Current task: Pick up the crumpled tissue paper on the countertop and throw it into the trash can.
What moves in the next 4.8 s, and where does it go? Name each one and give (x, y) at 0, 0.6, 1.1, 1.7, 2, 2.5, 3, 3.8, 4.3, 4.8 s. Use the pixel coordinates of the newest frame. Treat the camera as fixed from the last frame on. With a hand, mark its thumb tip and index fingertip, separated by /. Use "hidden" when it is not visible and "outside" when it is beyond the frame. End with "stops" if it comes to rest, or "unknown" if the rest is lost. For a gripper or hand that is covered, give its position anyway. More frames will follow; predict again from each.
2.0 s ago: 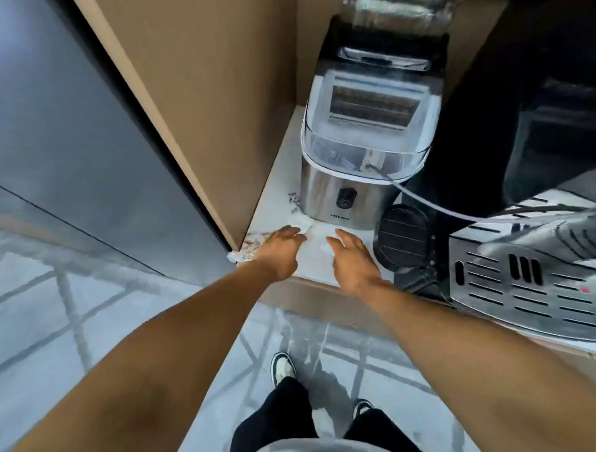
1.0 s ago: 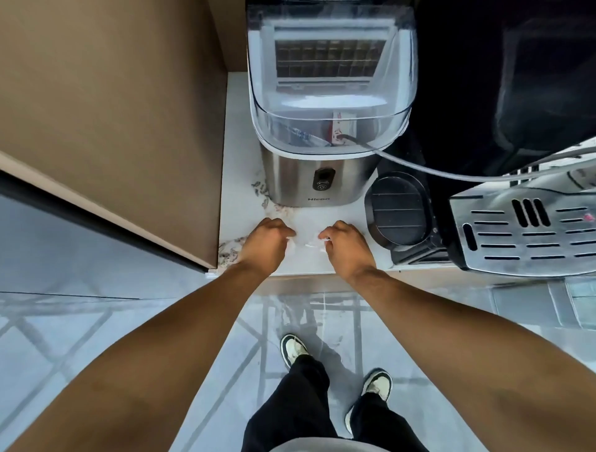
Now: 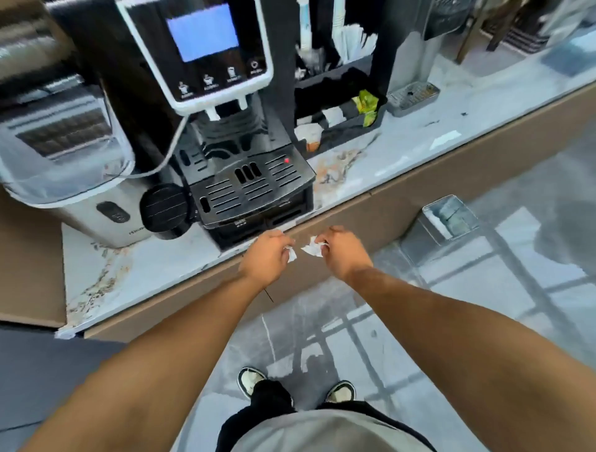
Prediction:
small crumpled white tissue: (291, 254) (432, 222) (488, 179) (504, 153) (516, 154) (491, 178) (460, 208) (449, 216) hidden hidden
larger crumpled white tissue: (313, 248) (459, 229) (511, 190) (527, 171) (535, 166) (508, 180) (478, 210) (457, 220) hidden hidden
left hand: (283, 250)/(292, 244) (425, 214)/(433, 215) (479, 171)/(486, 174) (498, 150)/(505, 152) (509, 156)/(511, 156) (487, 182)/(486, 179) (457, 213)/(456, 210) (448, 220)/(442, 217) (460, 213)/(443, 209) (485, 183)/(458, 181)
right hand: (329, 245)/(318, 240) (477, 233)/(465, 226) (533, 193)/(521, 191) (544, 171)/(530, 170) (549, 162)/(536, 164) (516, 175)/(508, 179) (478, 206)/(475, 208) (458, 218)/(457, 215) (459, 206)/(456, 206) (491, 179)/(482, 176)

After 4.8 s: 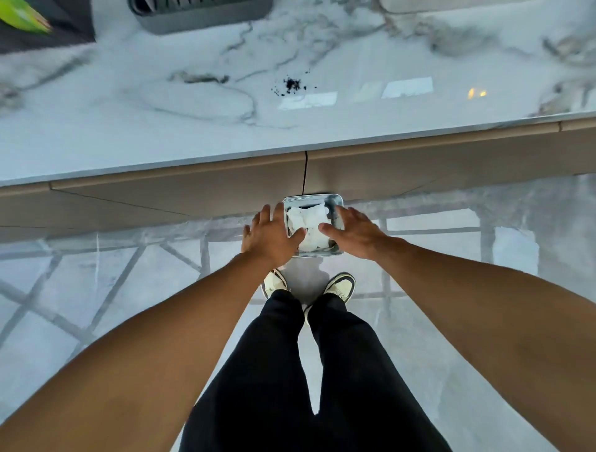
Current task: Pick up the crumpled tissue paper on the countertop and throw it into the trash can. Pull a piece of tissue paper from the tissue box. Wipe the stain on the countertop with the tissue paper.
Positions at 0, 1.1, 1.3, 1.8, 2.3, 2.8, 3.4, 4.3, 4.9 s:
flat white tissue sheet: outside outside outside outside outside outside outside (297, 36) (285, 72)
left hand: (303, 227)/(280, 201) (379, 142)/(351, 69) (472, 77)/outside outside outside outside outside (234, 5)/(244, 13) (236, 64)/(240, 53)
right hand: (321, 224)/(337, 204) (402, 143)/(444, 100) (518, 78)/(559, 38) outside outside outside outside (356, 1)/(347, 13) (330, 36)/(327, 42)

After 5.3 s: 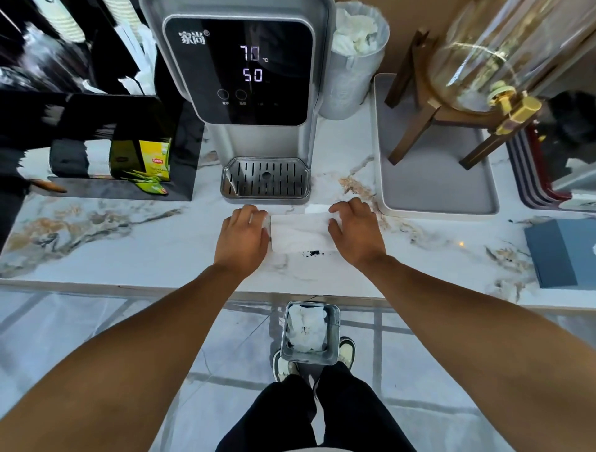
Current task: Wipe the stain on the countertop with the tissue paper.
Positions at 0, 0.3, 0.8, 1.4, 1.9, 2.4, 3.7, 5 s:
flat white tissue sheet: (301, 232) (297, 232) (305, 224) (313, 246) (318, 221) (312, 300) (303, 324) (329, 265)
right hand: (332, 222)/(332, 212) (309, 236)/(311, 221) (323, 220)/(315, 218) (337, 264)/(332, 266) (342, 226)/(336, 223) (341, 299)/(334, 296) (329, 309)/(320, 309) (341, 254)/(326, 248)

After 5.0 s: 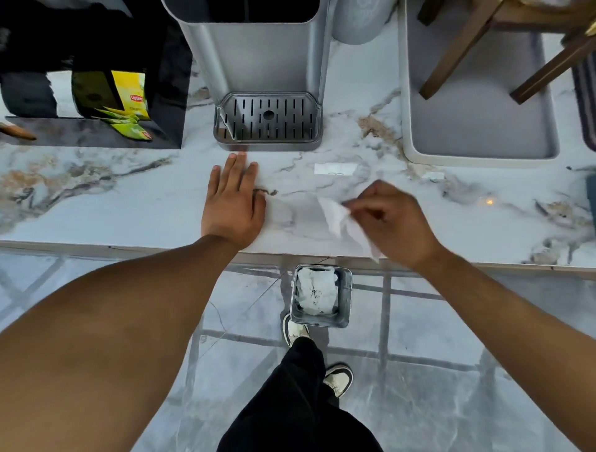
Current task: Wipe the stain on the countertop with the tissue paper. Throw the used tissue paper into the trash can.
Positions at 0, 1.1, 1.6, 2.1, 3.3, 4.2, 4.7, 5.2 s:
flat white tissue sheet: (344, 223) (388, 205) (361, 202) (315, 273) (335, 229) (336, 227) (347, 268) (342, 314)
left hand: (257, 191)/(251, 164) (258, 192)/(250, 164) (257, 192)/(250, 164) (258, 193)/(251, 165) (276, 219)/(275, 217) (292, 223)/(294, 227) (294, 269)/(295, 270) (293, 319)/(295, 319)
right hand: (359, 207)/(341, 200) (416, 213)/(406, 197) (385, 217)/(373, 202) (352, 266)/(336, 253) (381, 224)/(392, 206) (383, 229)/(383, 227) (395, 270)/(397, 259) (384, 314)/(388, 311)

